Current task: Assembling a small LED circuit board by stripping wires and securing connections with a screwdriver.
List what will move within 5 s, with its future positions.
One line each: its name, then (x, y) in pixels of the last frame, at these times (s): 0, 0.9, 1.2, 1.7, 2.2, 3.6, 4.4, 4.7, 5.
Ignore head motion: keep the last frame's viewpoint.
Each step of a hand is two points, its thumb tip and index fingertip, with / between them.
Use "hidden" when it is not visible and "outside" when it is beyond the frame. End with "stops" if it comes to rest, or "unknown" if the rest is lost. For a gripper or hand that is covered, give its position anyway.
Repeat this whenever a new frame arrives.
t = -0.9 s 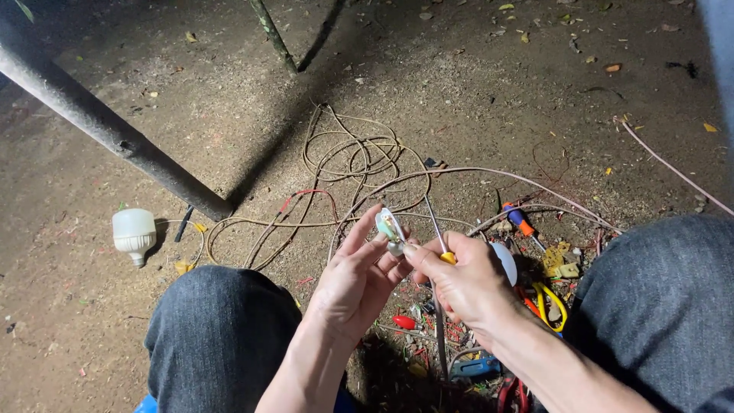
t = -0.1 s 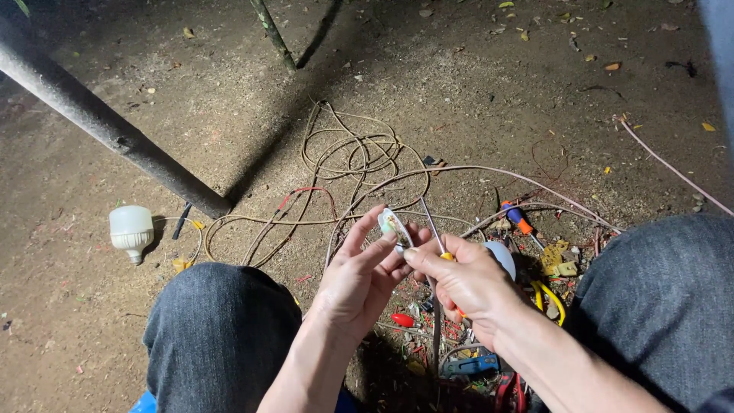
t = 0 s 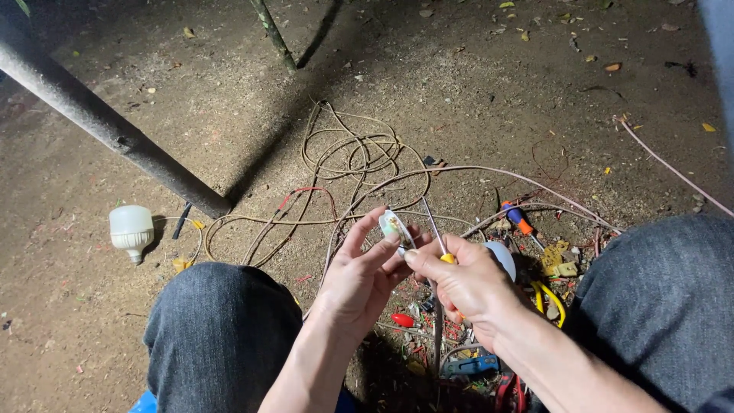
small white and green electrical socket: (393, 228) (400, 236) (399, 237) (399, 234) (397, 233) (398, 237) (407, 242) (412, 247) (412, 247)
pinkish-grey electrical cable: (438, 327) (451, 336) (445, 330) (446, 329) (444, 328) (426, 322) (422, 321) (416, 325) (415, 325)
left hand: (394, 235)/(382, 206) (399, 248)/(394, 219) (396, 247)/(402, 233) (394, 244)/(401, 231) (389, 243)/(398, 231) (395, 248)/(405, 239) (412, 258)/(411, 244) (420, 264)/(415, 248) (421, 267)/(414, 249)
right hand: (411, 257)/(419, 266) (419, 274)/(432, 278) (413, 275)/(428, 276) (413, 272)/(425, 274) (414, 272)/(427, 274) (425, 244)/(423, 239) (424, 251)/(424, 249) (429, 252)/(425, 249) (430, 256)/(430, 256)

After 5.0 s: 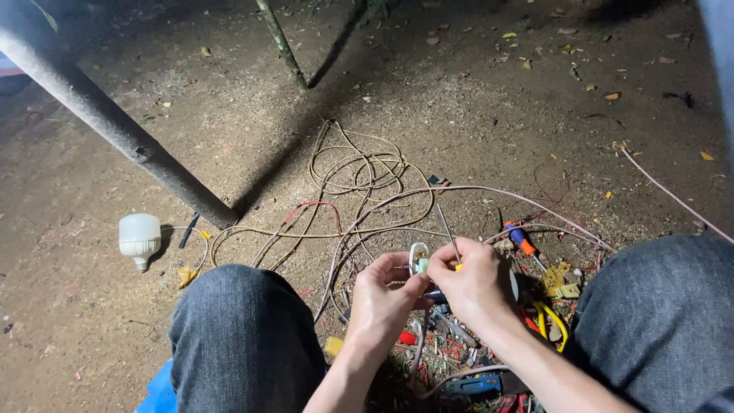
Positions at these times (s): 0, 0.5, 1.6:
yellow-handled screwdriver: (459, 265) (459, 264) (457, 291)
left hand: (428, 279)/(421, 262) (422, 272)/(412, 248) (407, 266)/(408, 255)

